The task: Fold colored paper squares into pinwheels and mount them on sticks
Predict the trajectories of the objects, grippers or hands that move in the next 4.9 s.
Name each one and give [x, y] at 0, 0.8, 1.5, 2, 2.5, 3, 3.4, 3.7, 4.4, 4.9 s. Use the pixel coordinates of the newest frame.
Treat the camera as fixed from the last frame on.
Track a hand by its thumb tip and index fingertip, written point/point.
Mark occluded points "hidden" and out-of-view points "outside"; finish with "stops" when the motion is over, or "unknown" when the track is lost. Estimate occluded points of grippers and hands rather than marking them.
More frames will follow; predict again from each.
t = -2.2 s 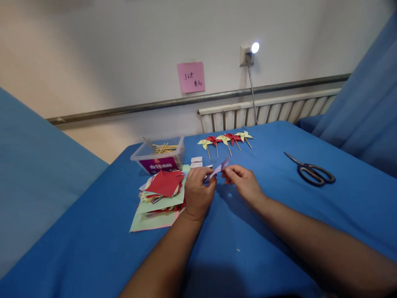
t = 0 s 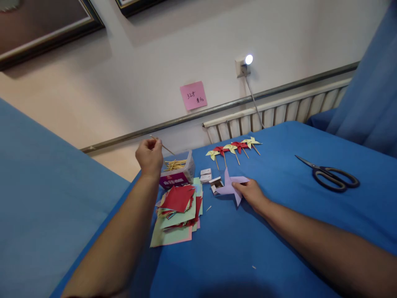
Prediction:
wooden stick: [162, 146] [223, 194] [226, 206] [226, 205] [227, 207] stops
left hand: [161, 142]/[160, 144] [229, 187]/[229, 188] [233, 189]/[232, 191] [231, 190]/[230, 192] stops

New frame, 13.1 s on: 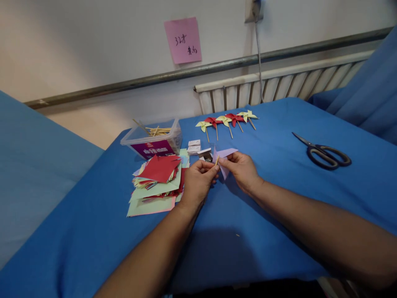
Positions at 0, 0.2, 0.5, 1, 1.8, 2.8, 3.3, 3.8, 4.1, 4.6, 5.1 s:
purple paper pinwheel: [221, 157] [221, 158] [221, 160] [218, 162] [218, 165] [218, 166] [223, 160] [226, 164] [220, 160] [216, 163] [216, 166]
wooden stick: [214, 170] [214, 168] [215, 169] [209, 193] [207, 193] [209, 195] [219, 167] [213, 171] [210, 173] [207, 186] [212, 195]
left hand: [221, 166]/[215, 168] [220, 166]/[215, 170] [219, 167]/[217, 170] [222, 168]/[211, 159] [221, 171]/[212, 162] [219, 171]/[215, 166] [219, 170]/[214, 158] [222, 172]/[222, 167] [215, 169]/[217, 164] [217, 168]/[215, 163] [219, 168]/[218, 166]
right hand: [218, 159]/[221, 161] [218, 159]/[222, 162] [220, 158]/[224, 156] [221, 159]/[227, 157] [217, 164]/[224, 160] [215, 166]/[221, 160] [223, 154]/[229, 150] [222, 157]/[227, 154] [221, 155]/[224, 154] [218, 161]/[221, 155] [216, 166]/[219, 161]

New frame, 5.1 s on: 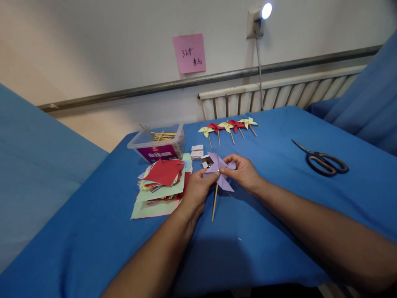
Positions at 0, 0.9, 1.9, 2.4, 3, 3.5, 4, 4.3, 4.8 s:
purple paper pinwheel: [219, 171] [213, 166] [220, 170] [221, 171] [220, 172] [217, 168] [224, 175] [225, 177] [226, 179]
left hand: [223, 172]/[221, 170] [213, 167]/[213, 166] [219, 169]/[221, 168] [221, 171]/[221, 169] [220, 170]/[220, 169] [218, 168]/[217, 168] [228, 176]/[224, 176] [228, 177]/[224, 178] [230, 179]/[227, 178]
right hand: [219, 171]/[222, 166] [224, 163]/[222, 157] [226, 160]/[223, 160] [222, 165]/[221, 165] [224, 160]/[223, 165] [228, 155]/[223, 163] [227, 157]/[228, 165] [221, 166]/[226, 171] [223, 163]/[226, 170]

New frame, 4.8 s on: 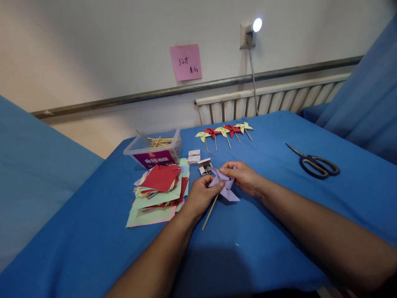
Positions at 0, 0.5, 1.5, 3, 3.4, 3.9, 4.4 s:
purple paper pinwheel: [223, 184] [230, 194] [211, 174] stops
wooden stick: [212, 209] [212, 216] [212, 200] [205, 206] [206, 208] [207, 206] [209, 207]
left hand: [227, 184]/[224, 183] [233, 194]/[231, 192] [210, 173]/[207, 173] [213, 175]/[207, 178] stops
right hand: [220, 169]/[223, 175] [223, 168]/[222, 180] [213, 181]/[218, 173] [212, 184]/[217, 180] [213, 183]/[217, 180] [214, 181]/[216, 177] [213, 179]/[217, 180]

